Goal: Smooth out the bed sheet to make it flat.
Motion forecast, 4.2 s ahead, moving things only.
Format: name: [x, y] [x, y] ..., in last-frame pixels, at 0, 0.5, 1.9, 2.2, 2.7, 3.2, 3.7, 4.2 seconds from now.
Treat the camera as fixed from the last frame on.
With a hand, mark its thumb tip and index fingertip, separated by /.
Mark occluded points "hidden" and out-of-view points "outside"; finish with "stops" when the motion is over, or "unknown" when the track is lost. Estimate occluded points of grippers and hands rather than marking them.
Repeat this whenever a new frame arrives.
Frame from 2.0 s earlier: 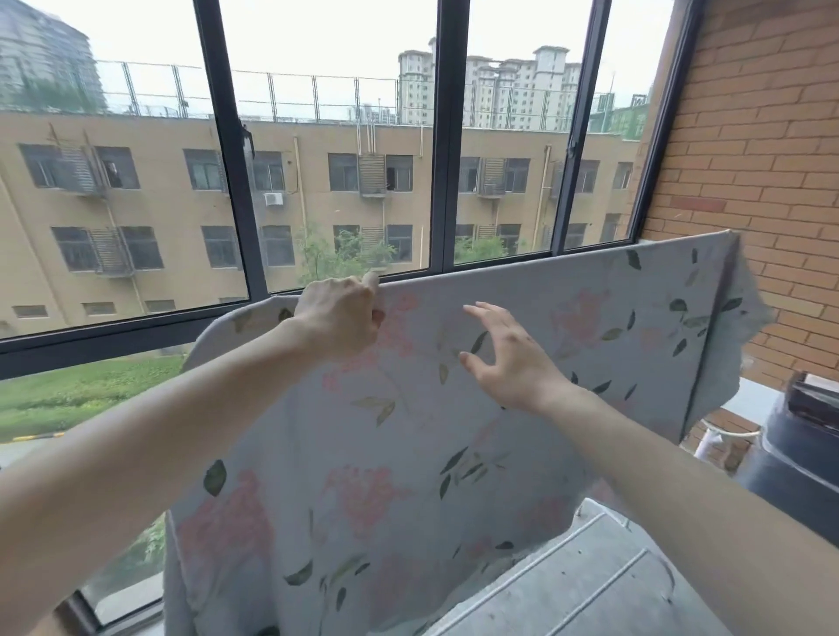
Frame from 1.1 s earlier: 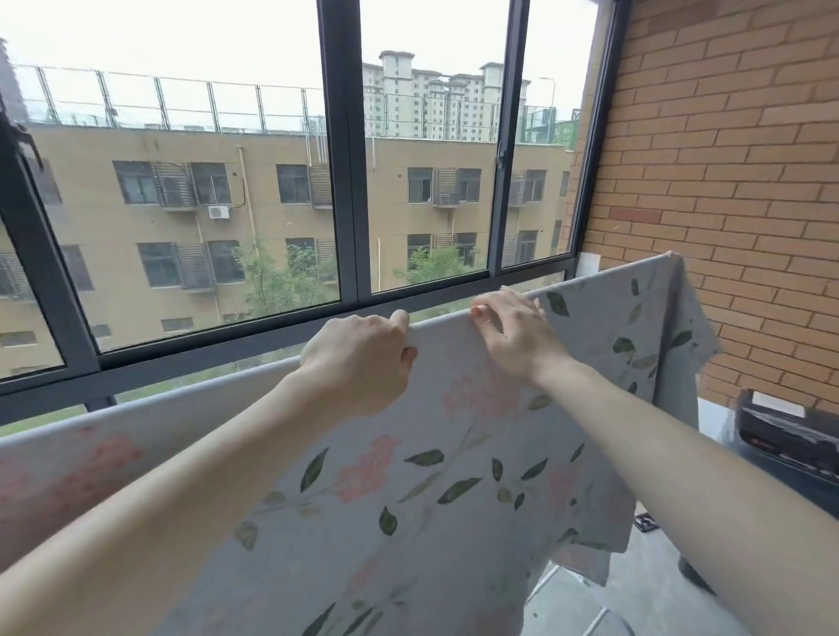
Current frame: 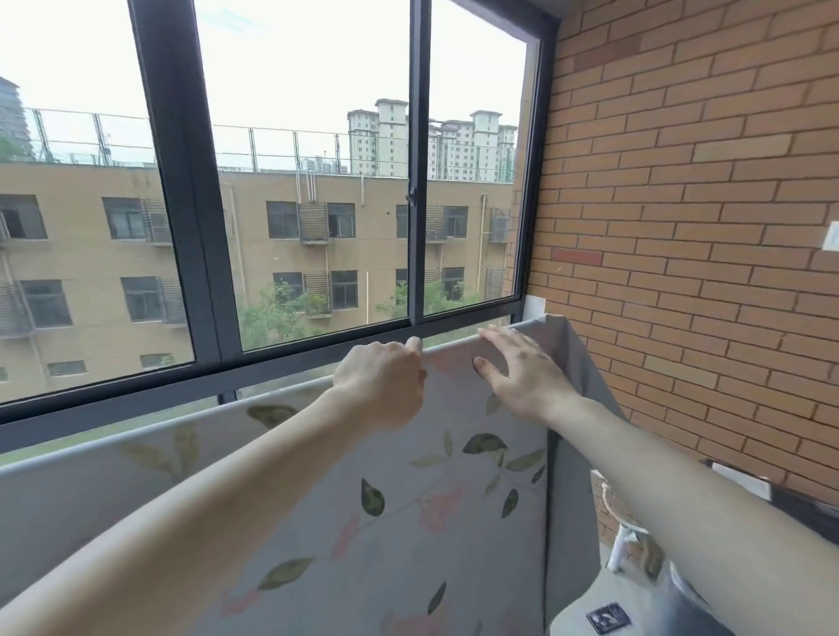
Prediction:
floral bed sheet: [328, 531] [419, 464] [491, 442] [481, 441] [473, 453] stops
left hand: [421, 361]/[409, 362] [486, 343]/[476, 340] [531, 336]/[517, 333] [532, 338]/[518, 335] [529, 340]/[518, 337] [526, 342]/[515, 339] [529, 348]/[519, 338] [540, 331]/[515, 338]
right hand: [479, 355]/[482, 326] [526, 345]/[522, 320] [573, 317]/[572, 322] [544, 296]/[540, 299] [575, 383]/[562, 382] [587, 391]/[576, 384] [579, 327]/[573, 331] [568, 333]/[563, 335]

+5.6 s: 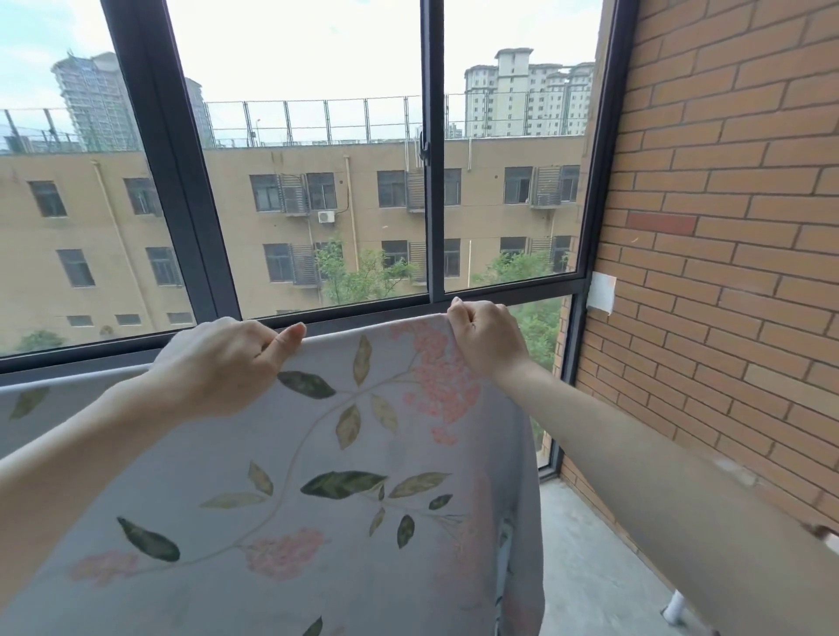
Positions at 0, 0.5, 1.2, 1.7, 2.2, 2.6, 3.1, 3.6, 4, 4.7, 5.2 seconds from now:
floral bed sheet: [282, 492] [263, 486] [79, 585] outside outside outside outside outside outside outside outside
left hand: [296, 323]/[248, 372] [319, 311]/[283, 358] [68, 403]/[70, 377] outside outside unknown
right hand: [455, 298]/[472, 340] [480, 294]/[489, 333] [220, 367]/[241, 334] outside outside outside outside outside outside outside outside

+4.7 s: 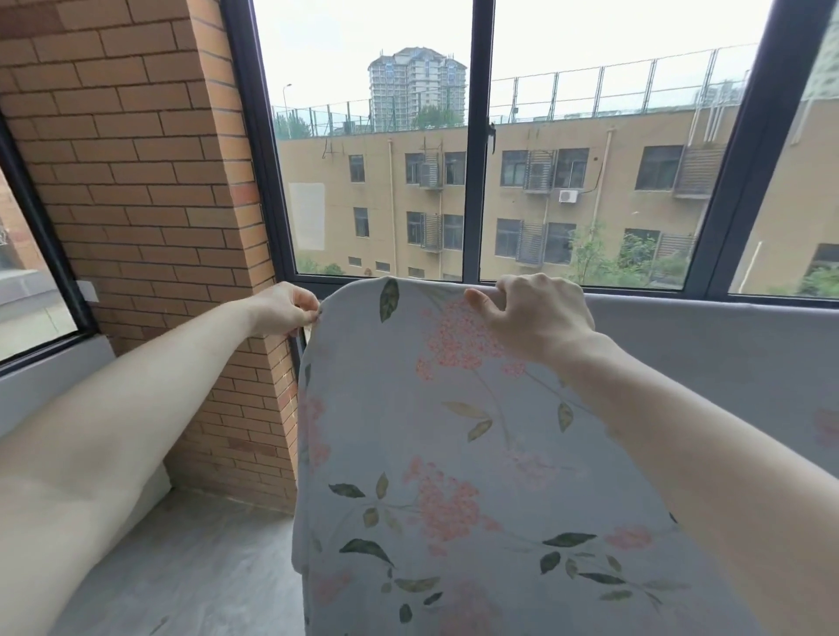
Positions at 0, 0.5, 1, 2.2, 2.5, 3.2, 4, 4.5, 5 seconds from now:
floral bed sheet: [551, 466] [563, 468] [593, 470] [714, 450] [832, 489] [832, 489] [832, 489] [832, 489] [467, 516]
left hand: [319, 311]/[322, 320] [352, 265]/[360, 274] [447, 288]/[422, 305] [669, 322]/[660, 293] [835, 344]/[825, 286] [816, 630]/[799, 570] outside outside outside
right hand: [470, 287]/[505, 309] [473, 291]/[506, 311] [562, 301]/[573, 309] outside outside outside outside outside outside

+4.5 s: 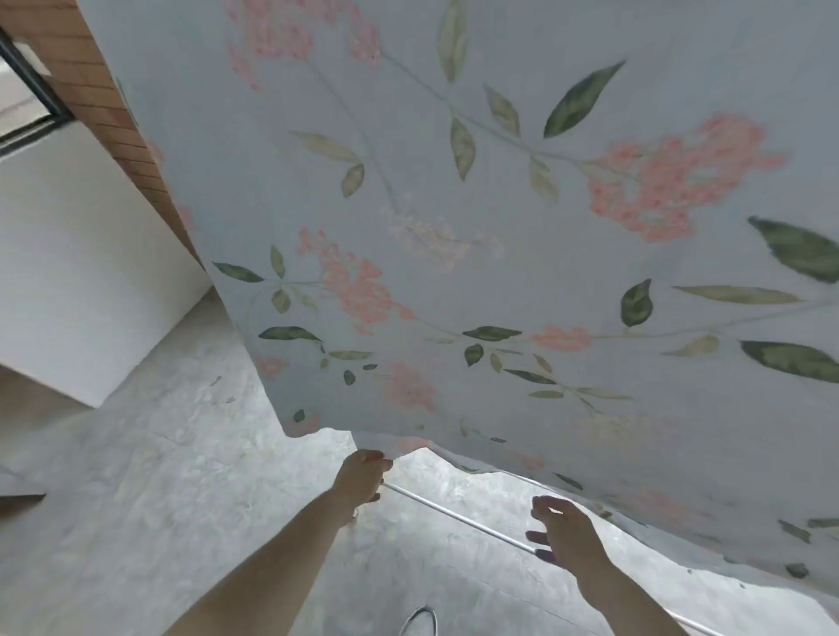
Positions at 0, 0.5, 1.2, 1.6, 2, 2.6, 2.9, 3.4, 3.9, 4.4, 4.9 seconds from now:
floral bed sheet: [511, 249] [426, 316] [431, 336] [453, 345] [547, 353] [547, 353] [547, 353] [836, 407] outside outside outside
left hand: [391, 467]/[387, 465] [390, 423]/[387, 424] [394, 415]/[392, 425] [400, 427]/[402, 437] [489, 496]/[486, 503] [760, 597]/[741, 591] [802, 588]/[782, 583] outside outside outside [829, 584]/[815, 592]
right hand: [535, 504]/[536, 505] [485, 442]/[488, 448] [490, 453]/[491, 456] [490, 472]/[492, 476] [567, 532]/[571, 533] outside outside outside outside outside outside

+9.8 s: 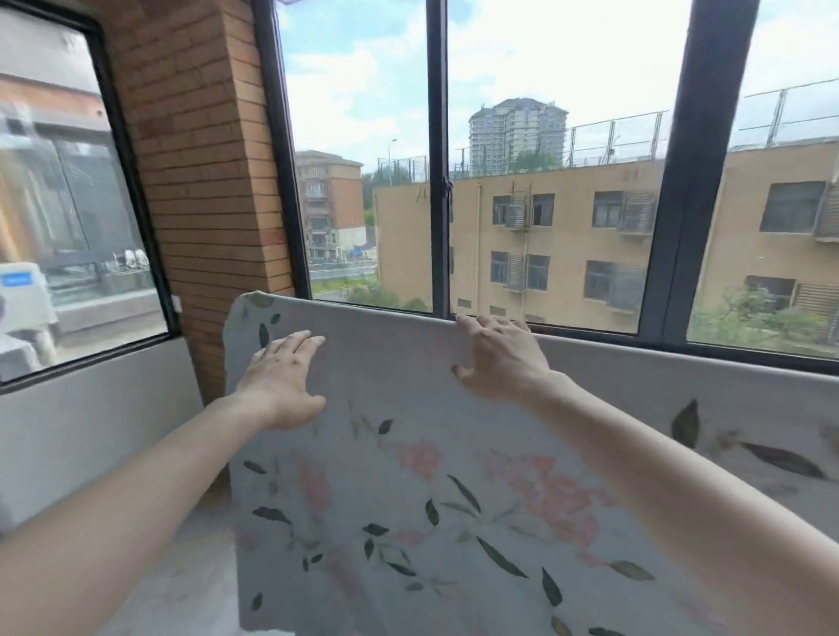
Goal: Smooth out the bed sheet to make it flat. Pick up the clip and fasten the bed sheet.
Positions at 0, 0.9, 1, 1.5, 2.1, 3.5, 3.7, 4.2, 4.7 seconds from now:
floral bed sheet: [492, 492] [366, 424] [363, 427] [354, 429] [349, 439] outside stops
left hand: [325, 396]/[322, 332] [214, 321]/[222, 324] [218, 326]/[223, 331] [220, 319]/[223, 320] [220, 308]/[224, 319] outside unknown
right hand: [456, 368]/[463, 316] [294, 311]/[312, 307] [292, 311]/[313, 309] [290, 313]/[313, 314] [293, 318]/[312, 315] unknown

